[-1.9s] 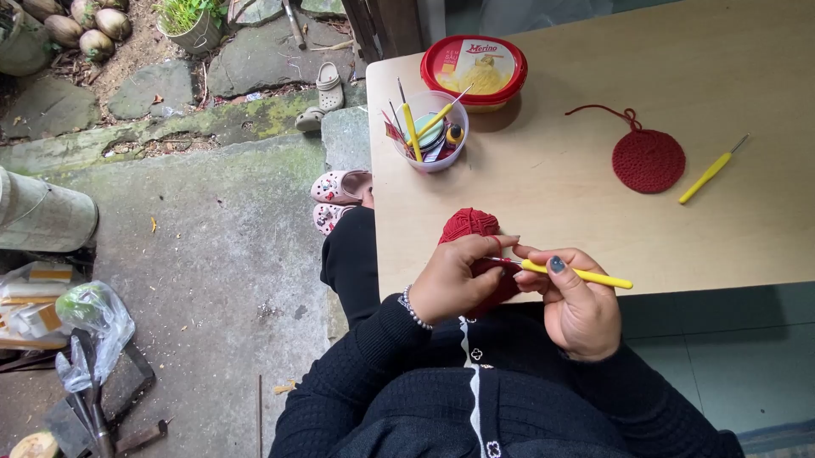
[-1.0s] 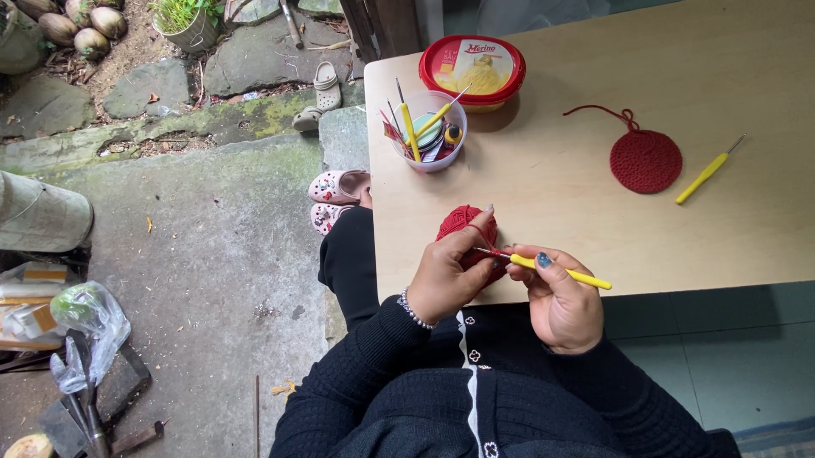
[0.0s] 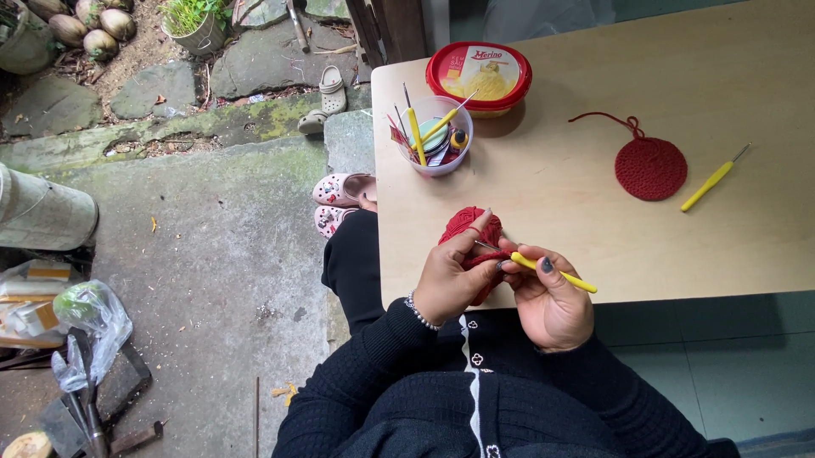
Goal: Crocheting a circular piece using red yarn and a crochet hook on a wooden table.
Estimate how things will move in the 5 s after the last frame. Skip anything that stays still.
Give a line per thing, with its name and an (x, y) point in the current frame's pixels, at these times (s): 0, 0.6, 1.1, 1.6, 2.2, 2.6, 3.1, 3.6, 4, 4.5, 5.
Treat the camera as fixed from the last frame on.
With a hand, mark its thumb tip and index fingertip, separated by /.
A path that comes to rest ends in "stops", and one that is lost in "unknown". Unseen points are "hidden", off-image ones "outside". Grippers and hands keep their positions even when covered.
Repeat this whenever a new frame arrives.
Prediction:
yellow crochet hook: (536, 266) (578, 216) (578, 230) (581, 242) (600, 270) (602, 263) (566, 254) (572, 259) (585, 267) (588, 276) (592, 282)
red crocheted circle: (488, 270) (515, 213) (523, 207) (510, 235) (481, 289) (482, 286) (508, 266) (498, 290) (493, 307) (492, 317) (488, 321)
ball of red yarn: (470, 232) (517, 194) (529, 195) stops
left hand: (498, 266)/(489, 216) (531, 207)/(536, 142) (527, 202)/(523, 154) (523, 247)/(532, 198) (481, 269)/(495, 273) (511, 279)/(538, 246) (518, 268)/(529, 216) (516, 271)/(536, 234) (508, 291)/(548, 260) (507, 300)/(551, 264) (496, 307)/(555, 275)
right hand: (542, 261)/(525, 245) (583, 211)/(566, 193) (585, 224)/(571, 202) (587, 238)/(566, 228) (590, 272)/(569, 261) (599, 261)/(573, 260) (571, 249)/(552, 236) (577, 253)/(557, 242) (592, 266)/(569, 260) (591, 281)/(573, 274) (587, 295)/(572, 285)

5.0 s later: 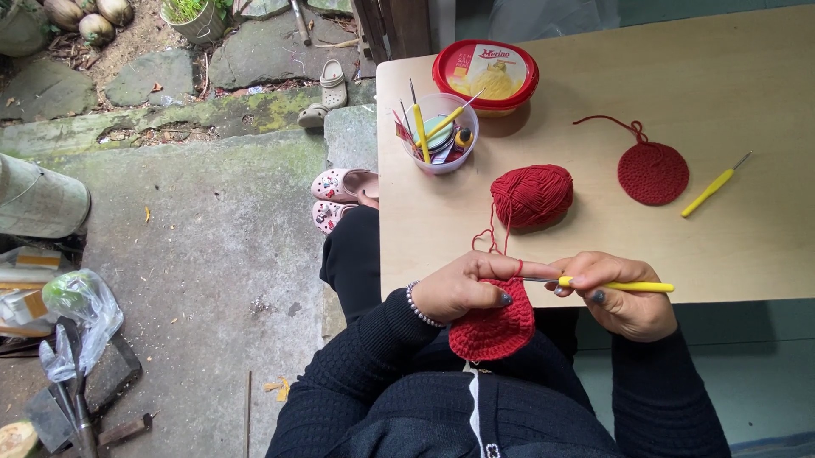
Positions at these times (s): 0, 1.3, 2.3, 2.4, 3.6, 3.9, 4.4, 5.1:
yellow crochet hook: (596, 284) (566, 265) (571, 260) (572, 261) (582, 273) (603, 285) (616, 300) (572, 263)
red crocheted circle: (492, 321) (509, 277) (503, 266) (502, 265) (502, 291) (498, 307) (484, 314) (510, 283)
left hand: (499, 307)/(559, 275) (528, 269)/(535, 227) (528, 276)/(532, 237) (529, 267)/(526, 222) (523, 280)/(526, 212) (517, 299)/(527, 223) (502, 307)/(541, 258) (529, 272)/(542, 219)
right hand: (591, 296)/(576, 286) (570, 259)/(554, 247) (568, 253)/(551, 243) (572, 252)/(555, 241) (576, 279)/(562, 266) (593, 293)/(582, 287) (609, 312)/(590, 306) (578, 261)/(563, 250)

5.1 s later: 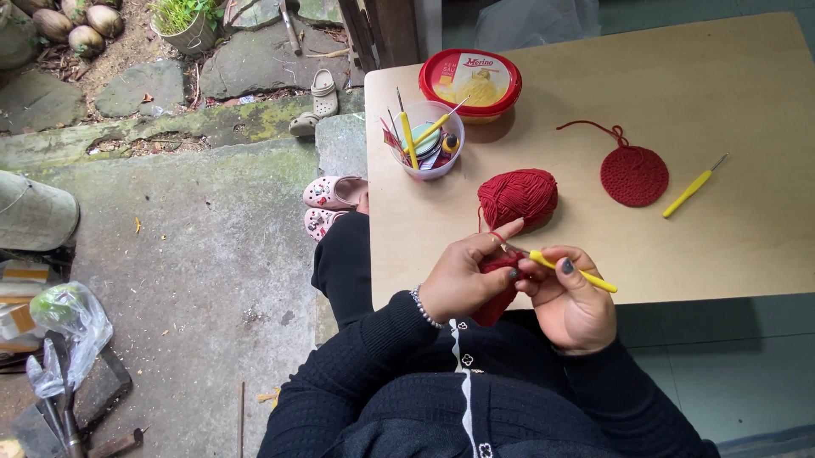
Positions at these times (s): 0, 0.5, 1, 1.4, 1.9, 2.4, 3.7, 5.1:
yellow crochet hook: (558, 265) (569, 264) (554, 273) (564, 280) (568, 276) (558, 276) (567, 249) (545, 242)
red crocheted circle: (498, 285) (494, 283) (491, 289) (499, 288) (497, 283) (492, 289) (509, 283) (496, 259)
left hand: (516, 274)/(527, 222) (507, 273)/(509, 221) (514, 286)/(498, 201) (520, 295)/(509, 200) (499, 248)/(507, 212) (492, 229)/(499, 203) (522, 280)/(528, 248) (507, 246)/(495, 196)
right hand: (564, 263)/(549, 252) (576, 258)/(558, 245) (556, 266)/(539, 255) (563, 270)/(545, 264) (569, 270)/(551, 261) (555, 270)/(538, 261) (567, 240)/(542, 236) (553, 242)/(543, 224)

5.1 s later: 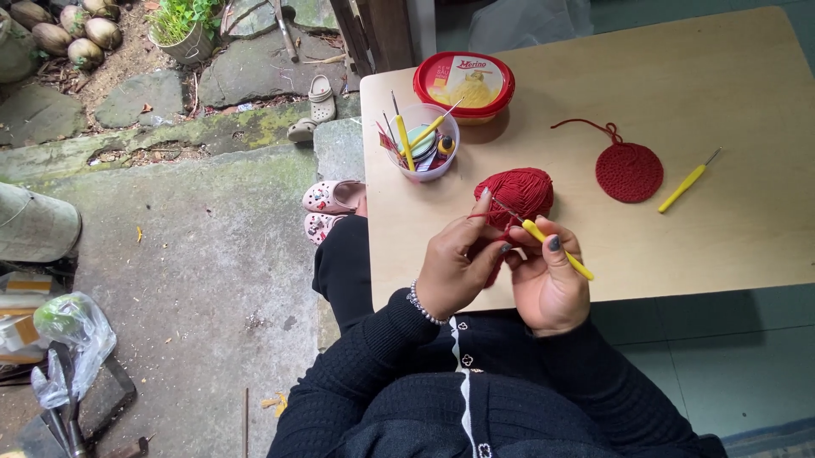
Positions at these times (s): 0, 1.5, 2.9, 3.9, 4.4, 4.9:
yellow crochet hook: (544, 238) (552, 309) (562, 270) (547, 262) (556, 268) (579, 284)
red crocheted circle: (495, 256) (503, 269) (500, 274) (498, 257) (487, 280) (474, 290)
left hand: (506, 243)/(493, 194) (502, 272)/(516, 218) (509, 265)/(520, 228) (502, 256)/(493, 202) (506, 271)/(508, 215) (481, 286)/(515, 244)
right hand: (552, 238)/(541, 220) (527, 288)/(521, 280) (568, 263)/(551, 259) (552, 254)/(540, 243) (553, 271)/(541, 258) (565, 292)/(554, 285)

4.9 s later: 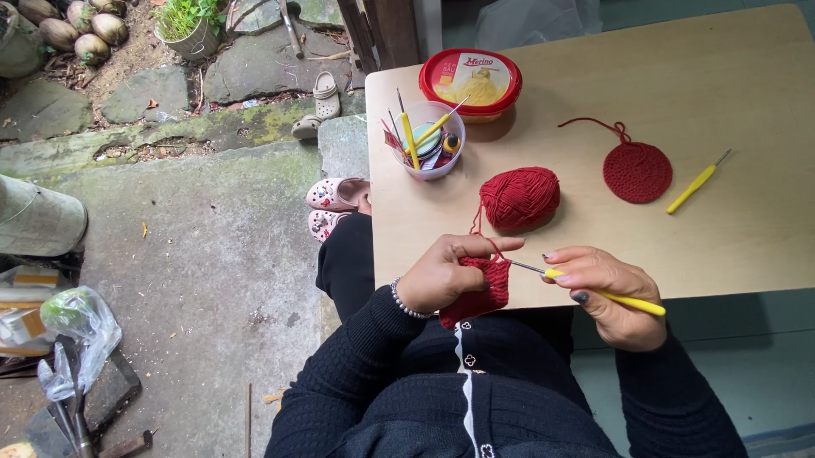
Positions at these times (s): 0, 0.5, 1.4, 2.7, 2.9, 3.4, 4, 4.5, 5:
yellow crochet hook: (585, 285) (561, 265) (554, 261) (578, 275) (588, 281) (599, 278) (556, 262) (536, 250) (534, 240)
red crocheted circle: (478, 290) (505, 273) (503, 265) (480, 302) (475, 304) (478, 304) (495, 274) (484, 268) (487, 270)
left hand: (485, 285)/(519, 244) (508, 266)/(522, 220) (514, 266)/(507, 204) (487, 295)/(519, 240) (476, 296)/(526, 256) (483, 291)/(524, 284) (511, 269)/(519, 234) (499, 254)/(488, 240) (476, 282)/(490, 263)
right hand: (570, 293)/(560, 285) (564, 259)/(547, 253) (558, 254)/(547, 241) (576, 281)/(562, 273) (582, 289)/(565, 282) (600, 278)/(576, 282) (564, 254)/(544, 245) (554, 237)/(522, 230) (555, 275)/(549, 250)

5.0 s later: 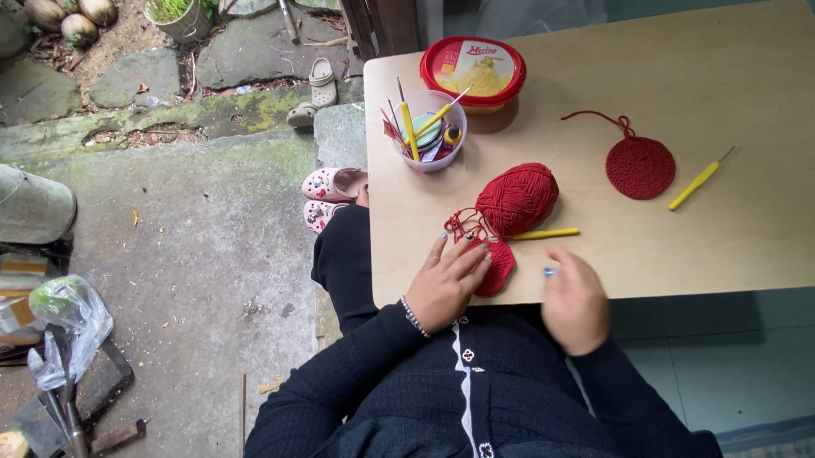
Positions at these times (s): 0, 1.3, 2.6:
left hand: (477, 278)/(492, 259) (367, 311)/(329, 275) (343, 313)/(328, 320)
right hand: (556, 272)/(551, 247) (586, 333)/(648, 314) (603, 363)/(648, 376)

